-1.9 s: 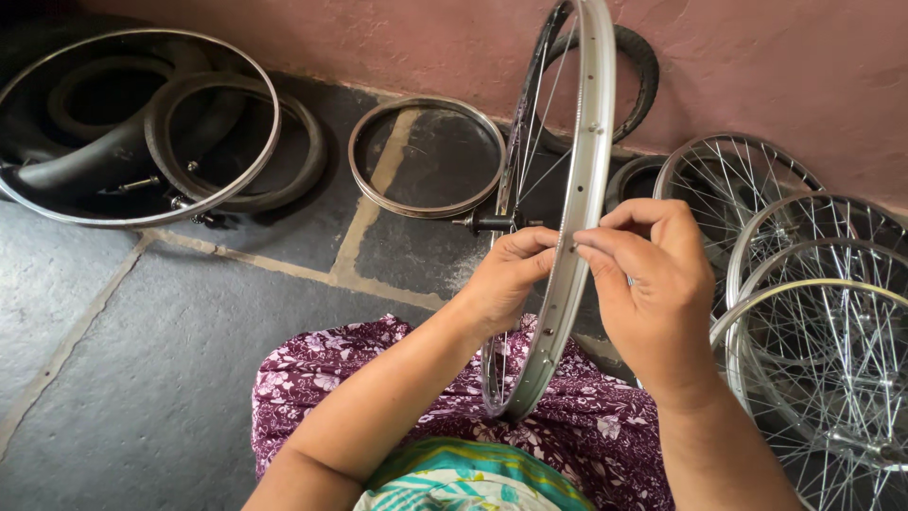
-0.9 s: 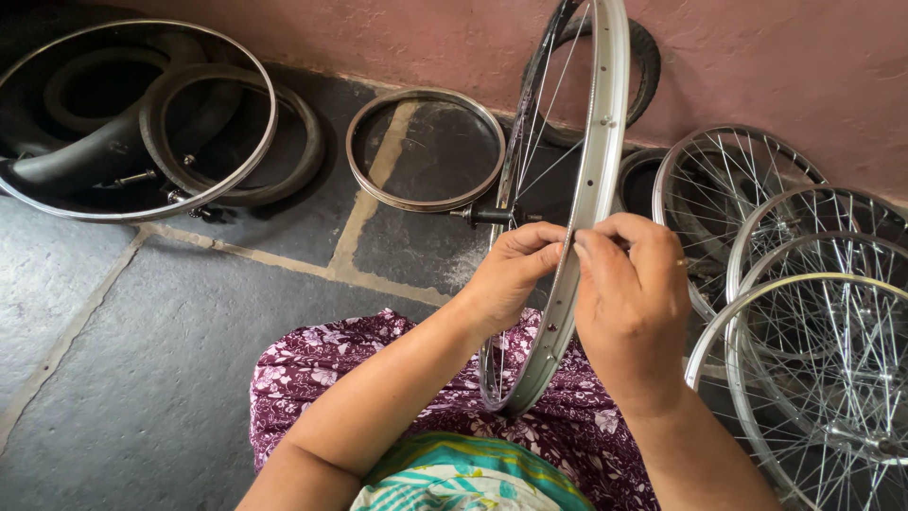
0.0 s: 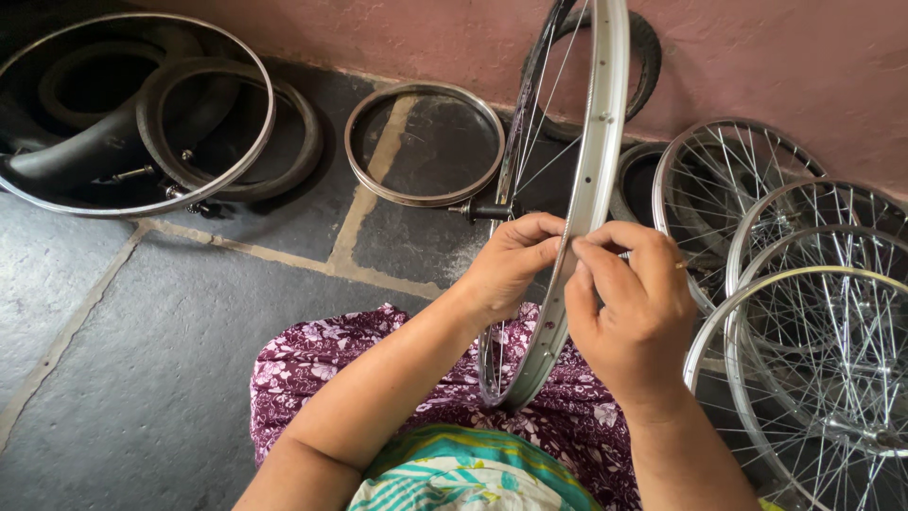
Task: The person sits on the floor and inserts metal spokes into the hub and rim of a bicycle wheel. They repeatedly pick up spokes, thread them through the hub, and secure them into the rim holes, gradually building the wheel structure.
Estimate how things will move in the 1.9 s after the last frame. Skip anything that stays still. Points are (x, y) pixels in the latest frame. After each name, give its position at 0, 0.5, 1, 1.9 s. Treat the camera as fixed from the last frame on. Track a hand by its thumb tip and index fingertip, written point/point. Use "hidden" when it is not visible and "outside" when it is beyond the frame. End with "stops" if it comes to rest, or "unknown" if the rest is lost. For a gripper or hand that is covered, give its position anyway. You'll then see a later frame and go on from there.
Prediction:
right hand: (584, 263)/(580, 245) (570, 304)/(614, 265) (534, 371)/(572, 333) (526, 387)/(555, 356)

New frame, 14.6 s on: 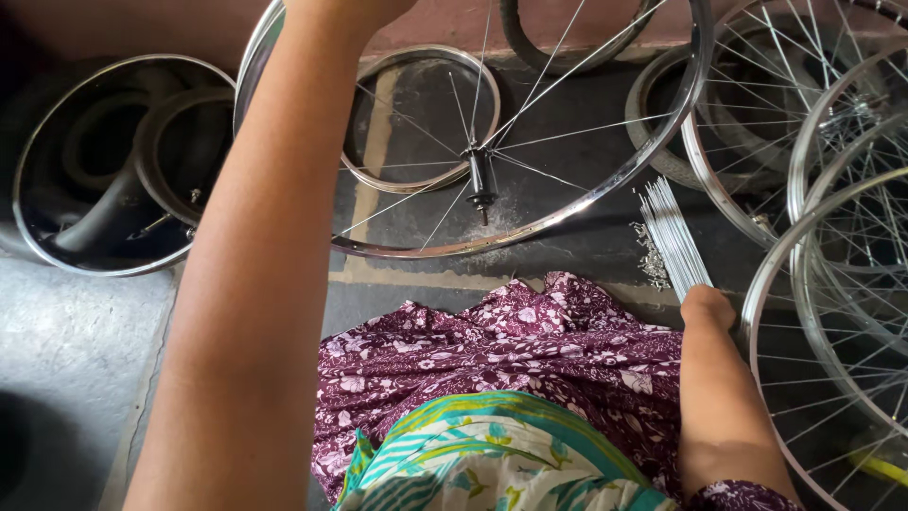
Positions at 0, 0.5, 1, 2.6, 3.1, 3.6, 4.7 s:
partly spoked silver bicycle wheel with black hub: hidden hidden (462, 142) (453, 144) (453, 145) (453, 146) (500, 142)
thin metal spoke: hidden hidden (622, 212) (486, 265) (486, 266) (466, 211) hidden
right hand: (694, 294)/(696, 294) (700, 288)/(699, 288) (597, 243)/(592, 244) (501, 333)/(500, 323) (501, 331)/(498, 320) (483, 286)/(486, 258) (693, 294)/(698, 279)

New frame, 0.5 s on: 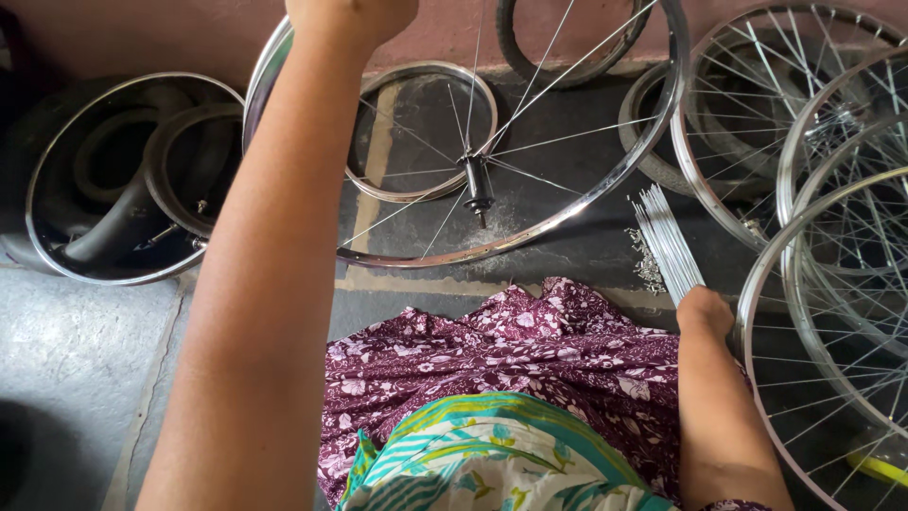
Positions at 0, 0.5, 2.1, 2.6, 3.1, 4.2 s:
partly spoked silver bicycle wheel with black hub: hidden (459, 151) (450, 153) (450, 154) (450, 155) (495, 150)
thin metal spoke: hidden (615, 217) (484, 270) (484, 271) (464, 218) hidden
right hand: (696, 293)/(695, 293) (592, 247)/(587, 249) (500, 337)/(498, 327) (499, 334)/(497, 324) (481, 290)/(484, 263) (689, 299)/(694, 284)

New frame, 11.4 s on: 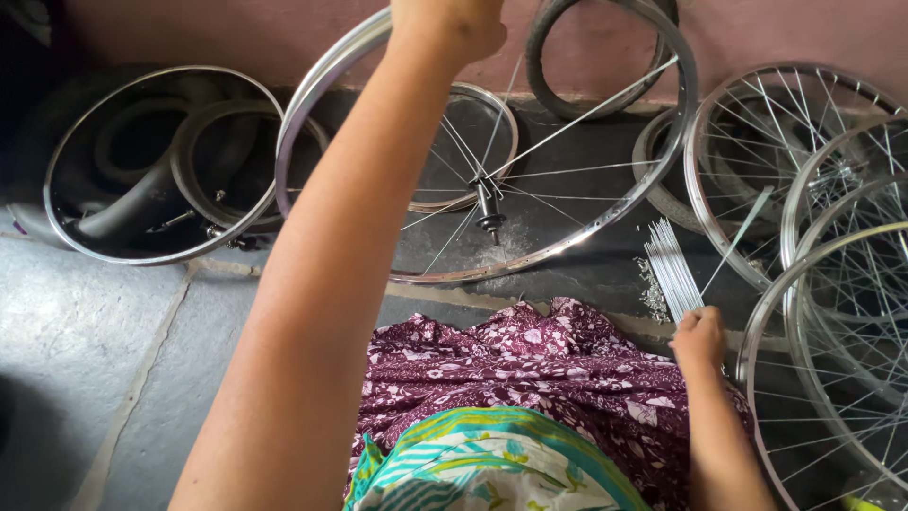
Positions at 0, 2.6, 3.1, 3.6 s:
thin metal spoke: (733, 247) (502, 276) (486, 233) hidden
right hand: (687, 306)/(687, 313) (519, 342)/(515, 328) (504, 272)/(510, 247) (651, 300)/(664, 283)

